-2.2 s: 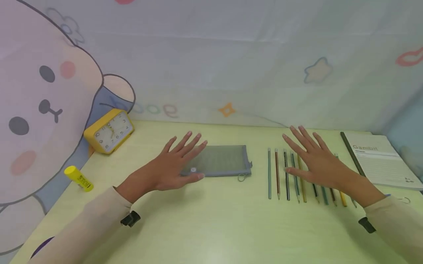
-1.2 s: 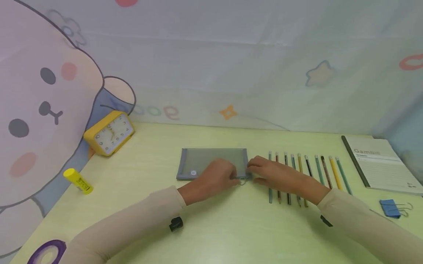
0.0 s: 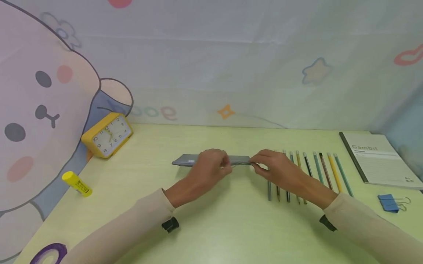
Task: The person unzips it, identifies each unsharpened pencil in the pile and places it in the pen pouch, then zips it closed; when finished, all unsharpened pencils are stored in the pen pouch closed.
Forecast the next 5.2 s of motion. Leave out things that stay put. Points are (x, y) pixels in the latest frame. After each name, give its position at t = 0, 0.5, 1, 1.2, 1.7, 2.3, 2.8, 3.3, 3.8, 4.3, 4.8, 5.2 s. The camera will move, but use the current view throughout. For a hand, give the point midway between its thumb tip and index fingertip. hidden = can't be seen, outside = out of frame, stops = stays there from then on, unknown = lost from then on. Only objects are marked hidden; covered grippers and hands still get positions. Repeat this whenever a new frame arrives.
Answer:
gray mesh pen pouch: (213, 160) (220, 160) (218, 155) (218, 154) (219, 160) (221, 167) (217, 171) (217, 170) (210, 171) stops
orange-yellow unsharpened pencil: (336, 176) (336, 176) (336, 176) (336, 176) (336, 176) (336, 176) (336, 176) (336, 176) (336, 176) (342, 186) (334, 166) (277, 176)
left hand: (225, 164) (205, 162) (169, 154) (173, 153) (196, 163) (215, 165) (219, 164) (219, 160) (216, 159) stops
right hand: (247, 164) (253, 165) (255, 164) (254, 161) (252, 161) (251, 167) (252, 164) (305, 149) (327, 168) (327, 170) (320, 162) (265, 160)

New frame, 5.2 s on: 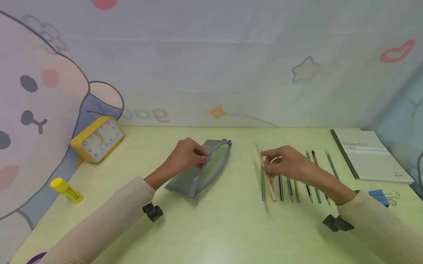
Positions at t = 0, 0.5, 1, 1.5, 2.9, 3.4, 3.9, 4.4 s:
orange-yellow unsharpened pencil: (266, 172) (217, 173) hidden hidden hidden hidden hidden hidden
teal unsharpened pencil: (316, 189) (316, 189) (316, 189) (316, 189) (316, 189) (315, 174) (286, 157) (234, 173)
right hand: (258, 159) (215, 162) (213, 165) (215, 164) (305, 169) (302, 169) (272, 146) (228, 160)

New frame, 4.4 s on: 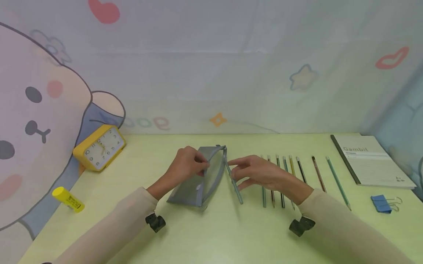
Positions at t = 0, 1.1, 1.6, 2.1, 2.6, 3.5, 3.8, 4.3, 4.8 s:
mustard-yellow unsharpened pencil: (293, 169) (293, 169) (293, 169) (293, 169) (296, 185) (279, 166) (244, 179) (211, 182) hidden
right hand: (228, 166) (209, 165) (230, 159) (284, 157) (287, 179) (271, 153) (240, 163) (209, 168) (205, 172)

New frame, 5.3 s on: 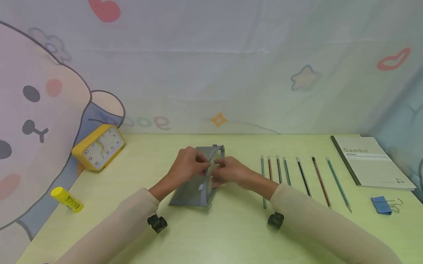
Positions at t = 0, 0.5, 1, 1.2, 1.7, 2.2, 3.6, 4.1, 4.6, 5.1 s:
light blue unsharpened pencil: (263, 170) (263, 170) (263, 170) (263, 170) (263, 170) (263, 170) (263, 170) (263, 170) (263, 170) (257, 179)
right hand: (214, 165) (243, 155) (272, 166) (273, 172) (270, 173) (265, 163) (208, 161) (218, 162) (256, 165) (253, 169)

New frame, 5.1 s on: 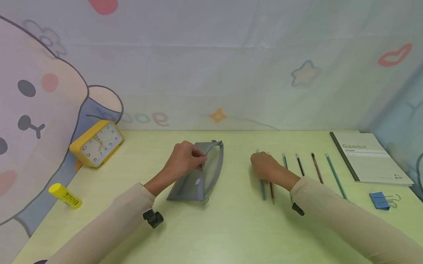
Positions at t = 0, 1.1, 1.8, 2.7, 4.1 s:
gray mesh pen pouch: (198, 173) (196, 173) (195, 172) (197, 163) (213, 150)
light blue unsharpened pencil: (261, 176) (223, 169) hidden hidden hidden
left hand: (205, 157) (205, 157) (206, 155) (203, 147) (200, 173)
right hand: (253, 165) (216, 161) (205, 159) (205, 187) (216, 166)

